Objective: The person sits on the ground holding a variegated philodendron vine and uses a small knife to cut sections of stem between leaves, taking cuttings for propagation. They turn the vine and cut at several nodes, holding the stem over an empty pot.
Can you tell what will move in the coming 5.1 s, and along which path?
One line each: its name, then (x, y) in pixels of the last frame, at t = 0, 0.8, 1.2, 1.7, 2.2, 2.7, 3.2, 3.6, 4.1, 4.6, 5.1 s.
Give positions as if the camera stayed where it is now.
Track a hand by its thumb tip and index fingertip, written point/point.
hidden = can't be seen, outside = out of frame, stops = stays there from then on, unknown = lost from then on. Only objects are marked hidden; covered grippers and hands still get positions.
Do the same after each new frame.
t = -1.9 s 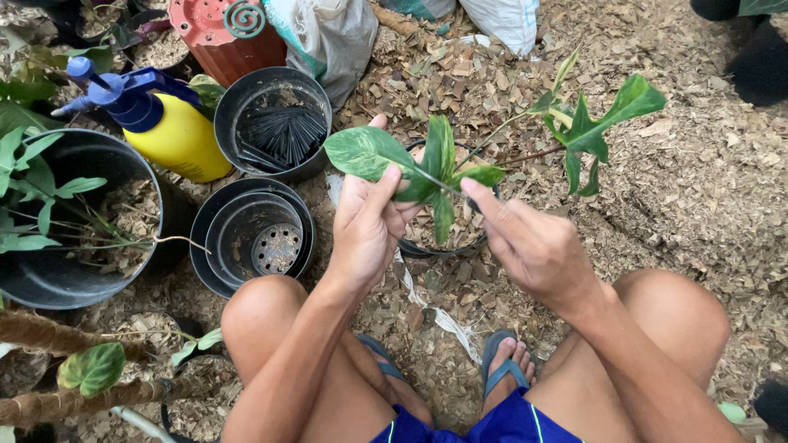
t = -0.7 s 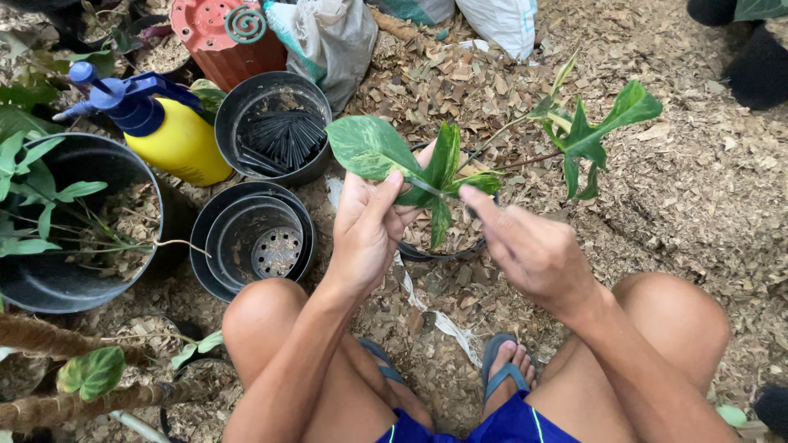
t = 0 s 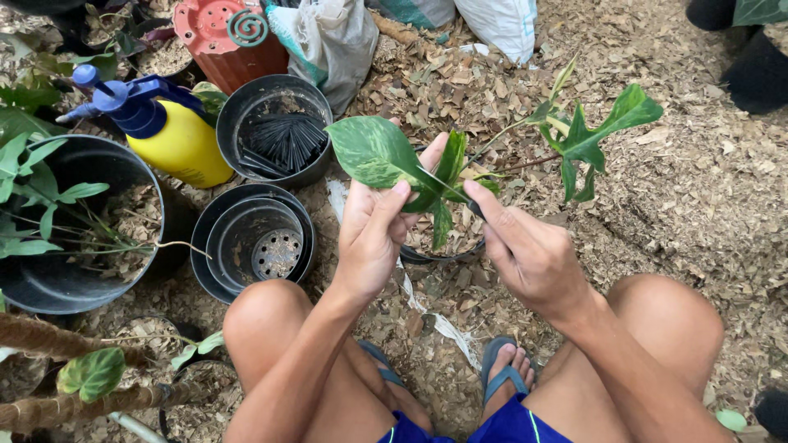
small black-handled knife: (465, 199) (449, 215) (450, 211) (449, 215) (456, 203) (451, 211) (440, 220) (440, 220) (456, 204) (448, 215) (454, 209)
left hand: (401, 183)/(396, 127) (393, 184)/(399, 137) (396, 184)/(400, 135) (396, 184)/(402, 135) (390, 184)/(391, 132) (377, 180)/(398, 139) (366, 175)/(402, 138) (369, 175)/(402, 138) (369, 175)/(404, 136) (372, 176)/(405, 138) (373, 179)/(410, 141)
right hand: (486, 223)/(473, 179) (461, 244)/(465, 206) (466, 233)/(465, 194) (462, 234)/(458, 195) (466, 227)/(468, 186) (470, 233)/(460, 198) (470, 239)/(454, 203) (469, 239)/(453, 204) (476, 224)/(465, 189) (473, 231)/(458, 197) (475, 225)/(466, 195)

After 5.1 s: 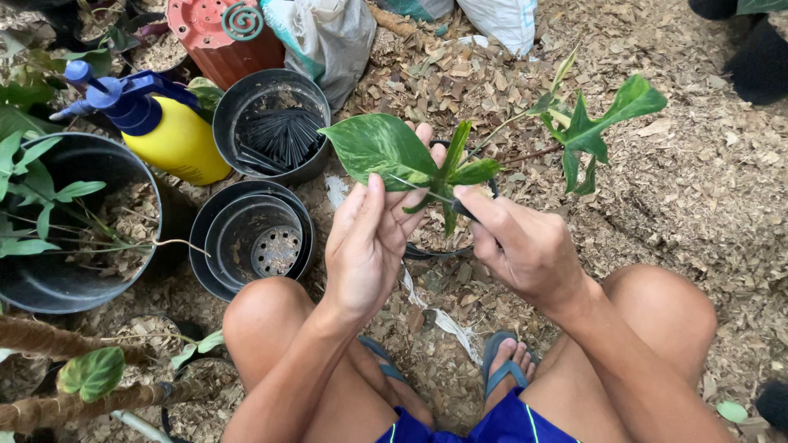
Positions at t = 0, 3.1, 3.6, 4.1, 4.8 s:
variegated philodendron vine: (435, 178) hidden hidden (359, 120) (353, 146)
small black-handled knife: (454, 204) hidden hidden (486, 250) (465, 242)

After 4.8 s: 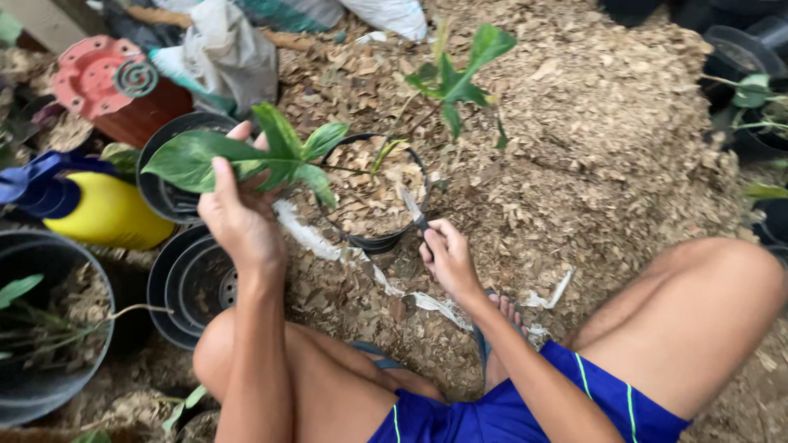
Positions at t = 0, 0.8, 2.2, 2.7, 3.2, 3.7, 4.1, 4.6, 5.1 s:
variegated philodendron vine: (281, 162) (297, 160) (336, 175) (337, 181) (342, 181) (344, 182) (339, 180) stops
small black-handled knife: (420, 220) (460, 227) (365, 179) (360, 183) (367, 190) (365, 186) (361, 188) (352, 193) (352, 192)
left hand: (213, 159)/(242, 127) (222, 152)/(251, 120) (256, 182)/(289, 158) (255, 187)/(286, 158) (265, 188)/(292, 158) (267, 183)/(299, 157) (268, 188)/(285, 153) (281, 195)/(258, 151) (283, 196)/(260, 151)
right hand: (422, 223)/(415, 229) (463, 245)/(465, 212) (395, 194)/(368, 159) (396, 201)/(367, 162) (397, 203)/(369, 167) (394, 200)/(368, 165) (396, 205)/(366, 167) (384, 211)/(358, 170) (384, 210)/(356, 174)

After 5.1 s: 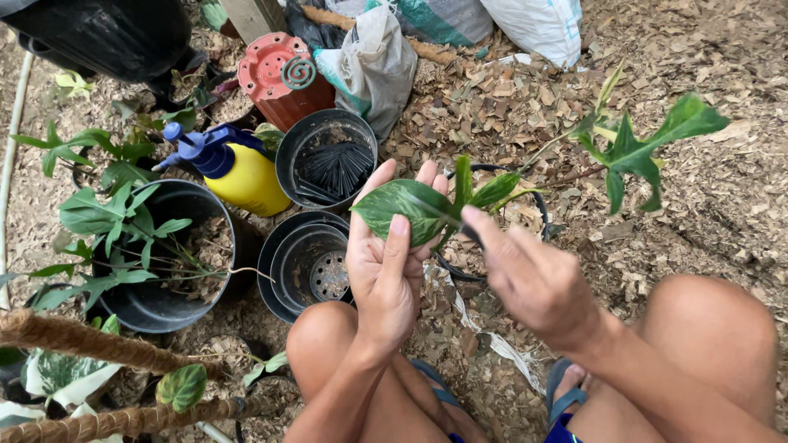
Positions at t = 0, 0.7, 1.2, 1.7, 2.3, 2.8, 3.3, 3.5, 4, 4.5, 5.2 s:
variegated philodendron vine: (451, 212) (453, 214) (454, 217) (452, 216) (435, 208) (432, 208) (432, 212) (434, 211) (433, 211) (436, 206) (444, 207)
left hand: (398, 218)/(387, 167) (403, 221)/(380, 158) (398, 212)/(405, 160) (394, 211)/(389, 157) (361, 198)/(369, 161) (371, 199)/(395, 169) (370, 197)/(389, 170) (370, 197)/(390, 170) (375, 196)/(396, 168) (367, 200)/(361, 158) (396, 219)/(364, 153)

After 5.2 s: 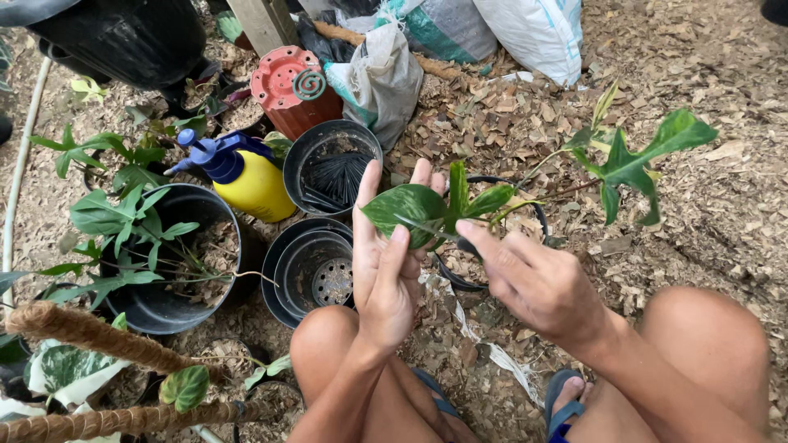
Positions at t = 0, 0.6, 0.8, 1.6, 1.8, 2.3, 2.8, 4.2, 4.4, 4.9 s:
small black-handled knife: (457, 240) (466, 228) (450, 247) (458, 235) (456, 240) (462, 223) (467, 224) (467, 223) (472, 226) (463, 225)
left hand: (401, 226)/(371, 163) (378, 217)/(403, 174) (382, 225)/(378, 167) (387, 223)/(362, 161) (382, 224)/(357, 162) (374, 209)/(379, 160) (374, 212)/(371, 160) stops

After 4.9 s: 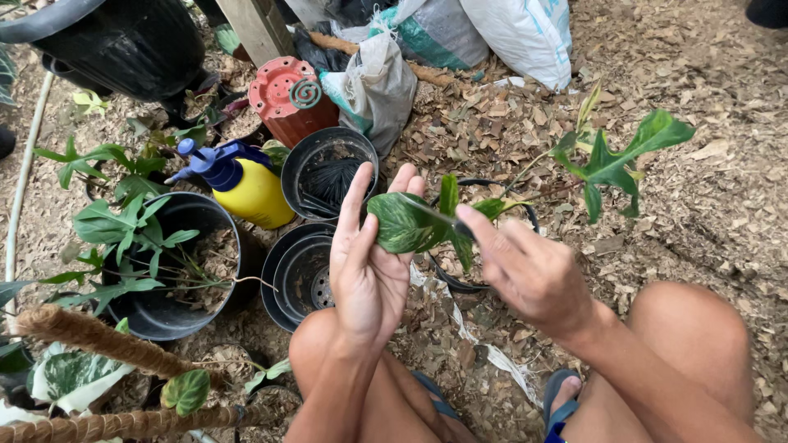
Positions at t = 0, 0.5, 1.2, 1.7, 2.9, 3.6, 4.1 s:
small black-handled knife: (456, 225) (454, 224) (446, 240) (452, 235) (440, 247) stops
left hand: (371, 216)/(366, 164) (386, 229)/(354, 167) (375, 231)/(333, 172) (377, 223)/(357, 167) (370, 232)/(321, 170) (377, 235)/(326, 184) (382, 242)/(300, 188)
right hand: (482, 245)/(459, 208) (478, 248)/(464, 209) (479, 253)/(457, 214) (482, 249)/(465, 211) (481, 253)/(453, 221) (485, 264)/(453, 226) (479, 261)/(452, 226)

